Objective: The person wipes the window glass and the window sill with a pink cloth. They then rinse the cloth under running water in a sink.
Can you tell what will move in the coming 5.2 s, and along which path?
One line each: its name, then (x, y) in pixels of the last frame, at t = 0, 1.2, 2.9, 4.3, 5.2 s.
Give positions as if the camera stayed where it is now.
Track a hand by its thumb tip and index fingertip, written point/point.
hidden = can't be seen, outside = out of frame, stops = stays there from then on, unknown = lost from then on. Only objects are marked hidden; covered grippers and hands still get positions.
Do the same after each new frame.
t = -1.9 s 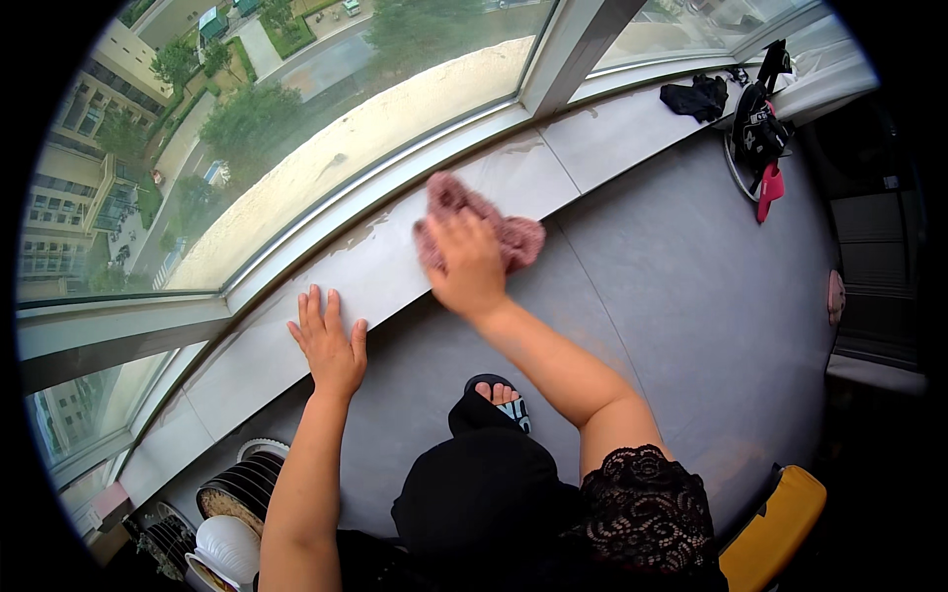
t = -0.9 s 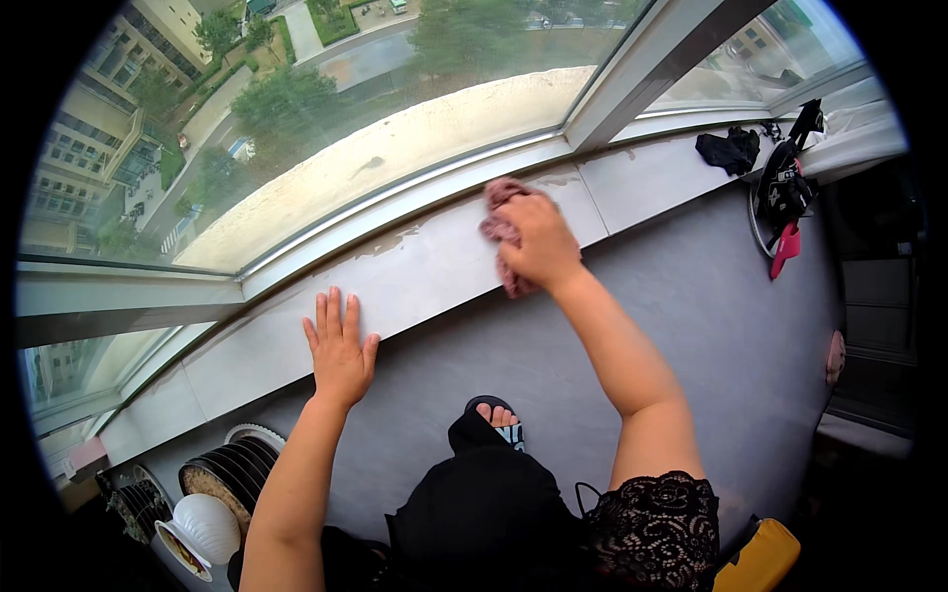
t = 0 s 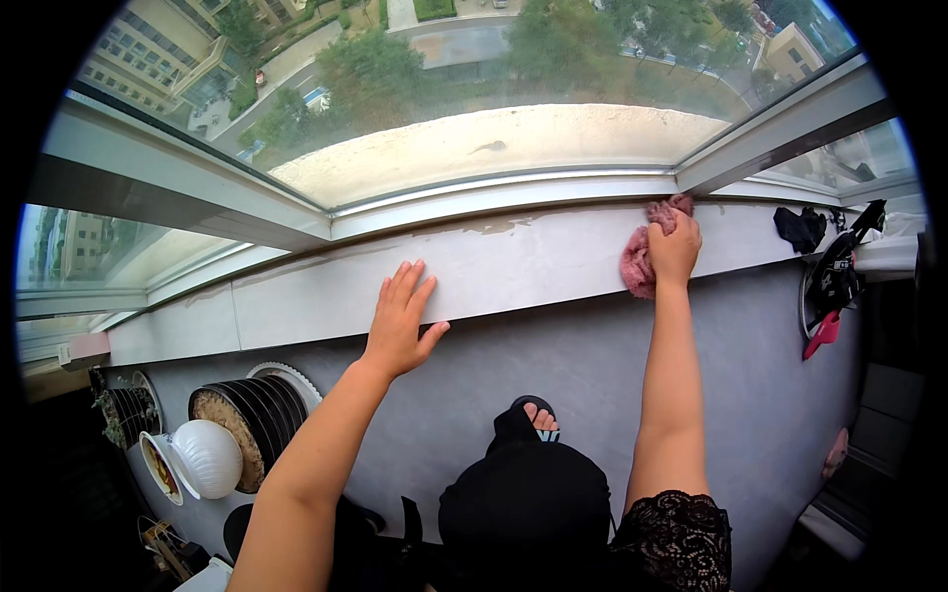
pink cloth: (649, 249) (660, 218) (405, 239) (568, 262) (550, 268)
left hand: (442, 325)/(431, 277) (440, 337)/(434, 279) (358, 313)/(344, 294) (322, 324)/(307, 309) (267, 294)/(256, 289)
right hand: (650, 222)/(661, 206) (660, 195)/(663, 183) (347, 267)/(340, 250) (544, 278)/(556, 245) (549, 290)/(524, 245)

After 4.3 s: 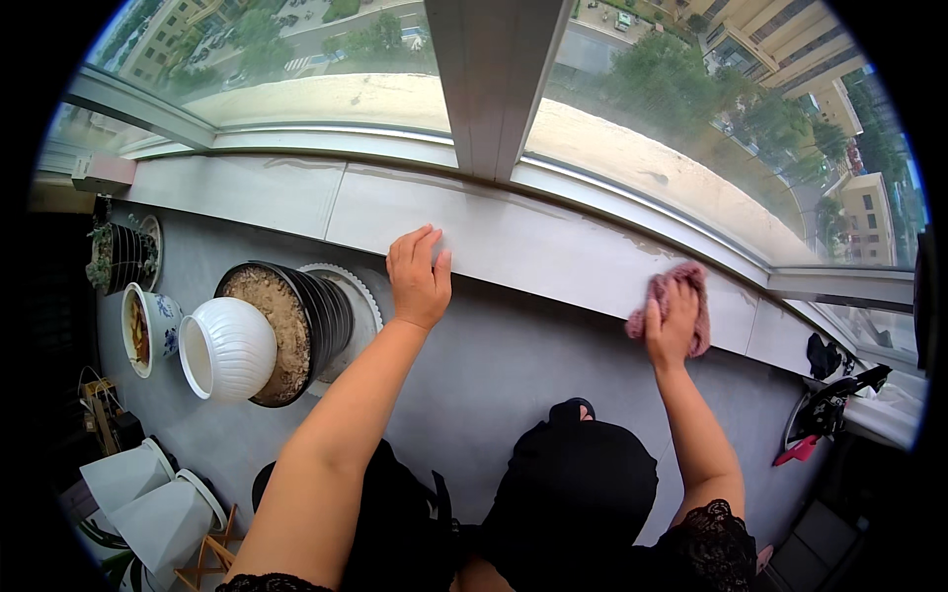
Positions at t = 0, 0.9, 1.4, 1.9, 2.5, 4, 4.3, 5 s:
pink cloth: (675, 303) (660, 301) (502, 239) (722, 341) (721, 332) (609, 296) (703, 333) (599, 291)
left hand: (444, 253)/(434, 230) (413, 195)/(392, 183) (454, 225)/(432, 195) (466, 224)/(430, 192) (611, 303)/(614, 253) (624, 267)/(619, 242) (466, 246)/(477, 239) (410, 311)/(426, 302)
right hand: (652, 307)/(672, 285) (645, 317)/(652, 273) (461, 257)/(460, 231) (727, 345)/(730, 334) (742, 329)/(741, 351) (620, 287)/(600, 278) (688, 322)/(695, 306) (585, 331)/(579, 316)

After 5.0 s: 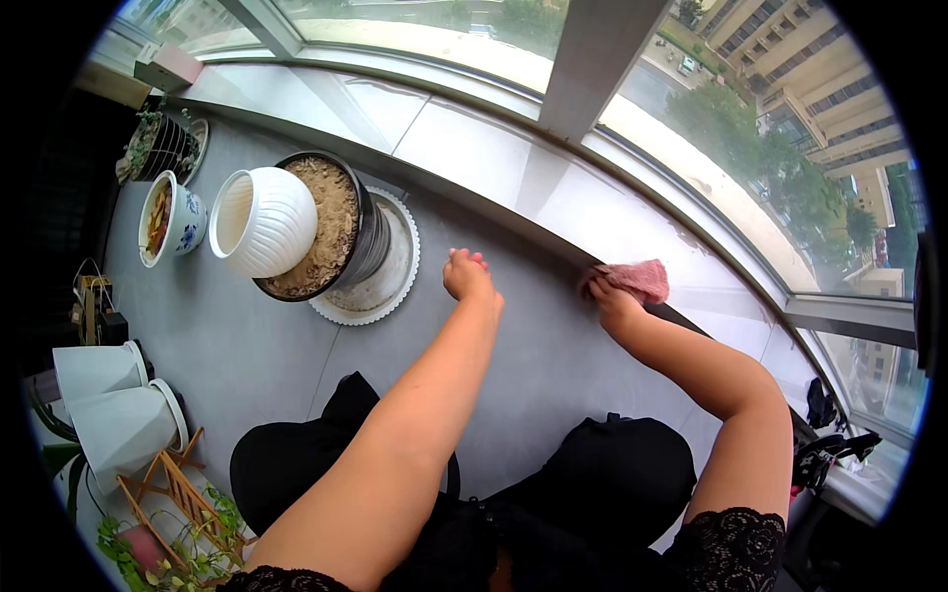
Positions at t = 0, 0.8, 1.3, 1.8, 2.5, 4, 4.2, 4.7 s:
pink cloth: (628, 281) (544, 253) (570, 249) (748, 339) (700, 267) (751, 357) (772, 397) (777, 356)
left hand: (448, 253)/(464, 250) (430, 259)/(445, 255) (483, 230)/(496, 237) (542, 222)/(520, 222) (535, 221)/(510, 220) (620, 275)/(634, 228) (653, 317)/(693, 280) (675, 339)/(707, 300)
right hand: (609, 317)/(605, 303) (564, 273)/(555, 258) (587, 279)/(566, 265) (743, 335)/(761, 329) (685, 263)/(689, 249) (734, 371)/(747, 354) (767, 391)/(780, 382) (765, 373)/(776, 358)

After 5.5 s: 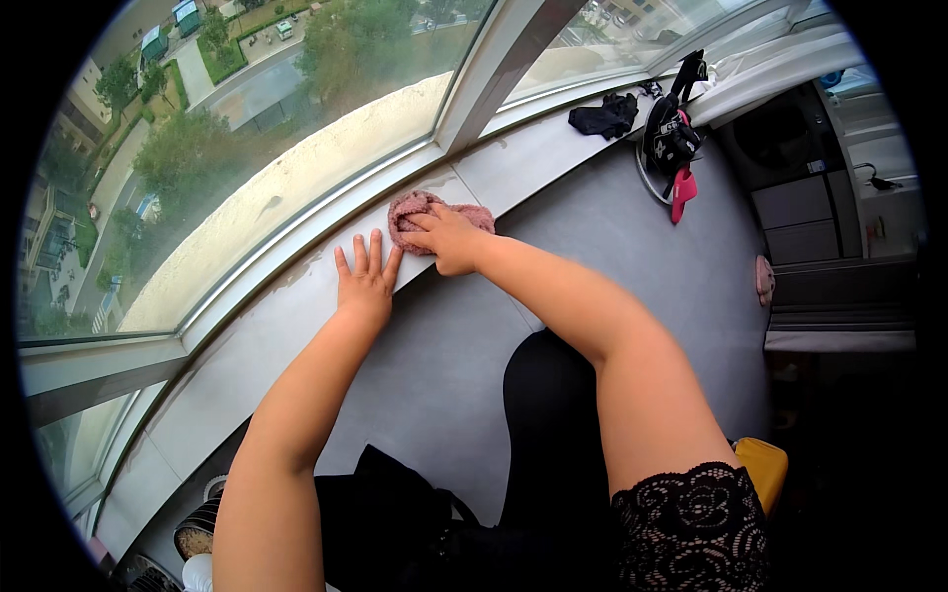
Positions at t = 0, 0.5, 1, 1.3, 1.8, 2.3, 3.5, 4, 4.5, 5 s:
pink cloth: (436, 221) (568, 145) (575, 125) (600, 36) (630, 55) (608, 54) outside (606, 26) hidden hidden
left hand: (387, 293)/(396, 245) (377, 318)/(379, 255) (503, 230)/(486, 173) (509, 235)/(486, 178) (500, 242)/(484, 189) (498, 233)/(495, 178) unknown
right hand: (440, 257)/(405, 238) (559, 169)/(548, 153) (577, 134)/(572, 118) (578, 63)/(585, 40) (620, 57)/(629, 48) (620, 45)/(625, 38) outside (590, 31)/(584, 29) unknown

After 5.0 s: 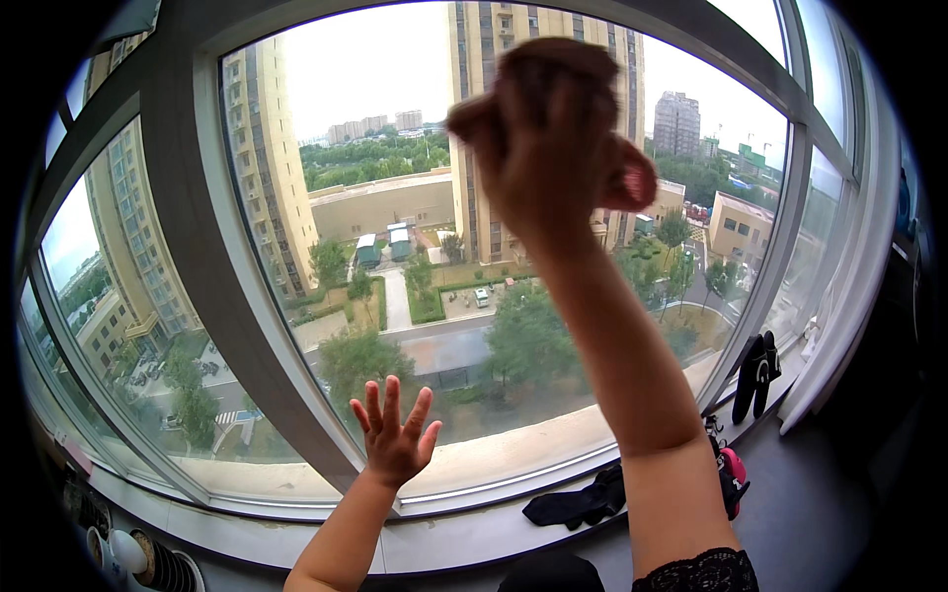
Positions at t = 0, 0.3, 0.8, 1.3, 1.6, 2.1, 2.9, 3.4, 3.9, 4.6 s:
pink cloth: (555, 115) (383, 187) (699, 211) (776, 142) (800, 160) (754, 310) (736, 334) (697, 393) (673, 427) (563, 461)
left hand: (432, 423)/(429, 390) (434, 423)/(433, 390) (435, 419)/(427, 386) (447, 414)/(433, 382) (527, 406)/(520, 369) (526, 432)/(537, 396) (527, 427)/(541, 391) (538, 430)/(551, 394) (545, 432)/(554, 395) (512, 462)/(524, 428)
right hand: (479, 132)/(508, 79) (344, 250)/(323, 197) (654, 219)/(678, 185) (756, 103)/(765, 86) (789, 154)/(793, 145) (750, 296)/(759, 287) (722, 332)/(737, 319) (697, 388)/(704, 382) (692, 406)/(686, 407) (595, 435)/(584, 432)

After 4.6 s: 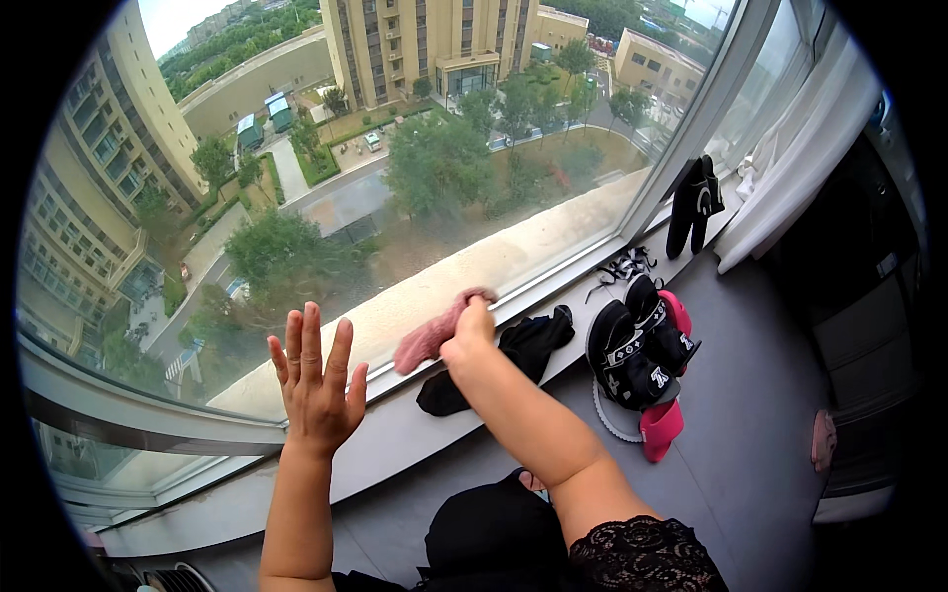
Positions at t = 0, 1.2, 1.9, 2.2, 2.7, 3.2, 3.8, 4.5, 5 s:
pink cloth: (441, 330) (342, 354) (180, 344) (182, 368) (210, 380) hidden hidden outside (217, 226)
left hand: (354, 367)/(343, 321) (184, 390)/(162, 379) (96, 456)/(75, 448) (87, 456)/(69, 447) (88, 457)/(73, 443) (126, 431)/(106, 421) (130, 409)/(108, 396) (148, 406)/(125, 386) (214, 378)/(182, 357)
right hand: (476, 288)/(462, 286) (325, 369)/(306, 359) (182, 386)/(157, 376) (196, 388)/(162, 388) (210, 407)/(187, 400) unknown

